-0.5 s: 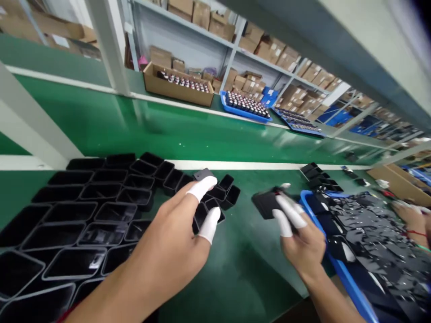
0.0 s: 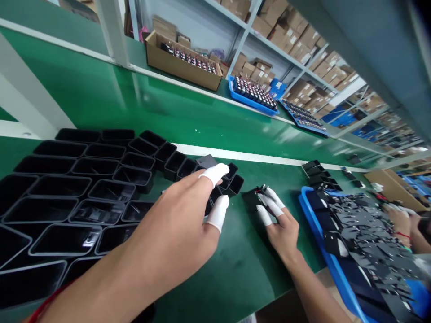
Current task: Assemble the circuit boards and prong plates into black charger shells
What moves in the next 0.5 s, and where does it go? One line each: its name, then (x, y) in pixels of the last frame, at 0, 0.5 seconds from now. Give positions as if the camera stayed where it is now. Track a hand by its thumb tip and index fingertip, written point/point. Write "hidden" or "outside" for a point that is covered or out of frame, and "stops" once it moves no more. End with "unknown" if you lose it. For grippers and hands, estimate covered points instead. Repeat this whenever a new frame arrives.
black charger with prong plate: (255, 201) (273, 194)
left hand: (217, 194)/(222, 172) (222, 202)/(226, 179)
right hand: (259, 211)/(264, 195) (280, 196)/(275, 187)

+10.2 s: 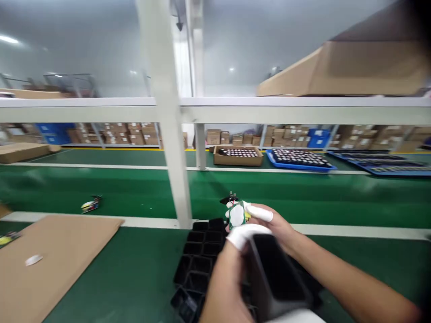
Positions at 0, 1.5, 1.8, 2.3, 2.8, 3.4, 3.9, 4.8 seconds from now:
black charger shell: (275, 274) (260, 242) (263, 242) (275, 241) (274, 244) stops
green circuit board with white paste and prong plate: (236, 214) (304, 222) (307, 222) (306, 231) (299, 237) (295, 237) (291, 237) (275, 230)
left hand: (304, 283)/(274, 235) (292, 261)/(253, 225) (284, 249)/(259, 237) (294, 260)/(268, 218) (278, 261)/(280, 217) (276, 258)/(278, 216) (276, 257)/(279, 215) (281, 255)/(270, 218)
right hand: (249, 211)/(236, 213) (318, 242)/(308, 203) (322, 238)/(312, 202) (314, 258)/(310, 210) (305, 267)/(301, 215) (301, 263)/(293, 222) (297, 259)/(287, 225) (282, 243)/(270, 211)

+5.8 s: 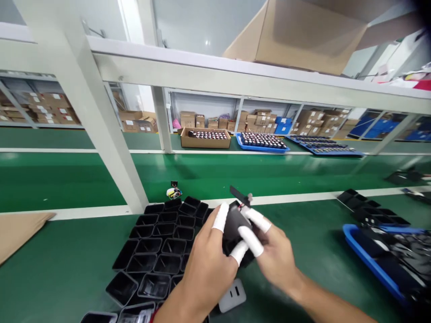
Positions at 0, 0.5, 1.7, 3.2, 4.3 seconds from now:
black charger shell: (235, 225) (257, 239) (279, 238) (237, 226) (231, 227)
green circuit board with white paste and prong plate: (240, 201) hidden hidden hidden (243, 223)
left hand: (238, 238)/(225, 203) (257, 258)/(247, 218) (241, 247)/(245, 244) (238, 240)/(231, 205) (226, 236)/(225, 205)
right hand: (244, 232)/(244, 211) (268, 228)/(254, 221) (287, 232)/(280, 225) (249, 220)/(240, 221) (248, 254)/(255, 241)

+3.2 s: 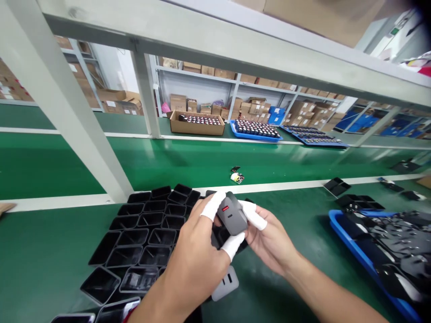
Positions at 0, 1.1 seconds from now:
left hand: (232, 230)/(226, 193) (219, 225)/(219, 192)
right hand: (245, 208)/(235, 210) (243, 244)/(253, 232)

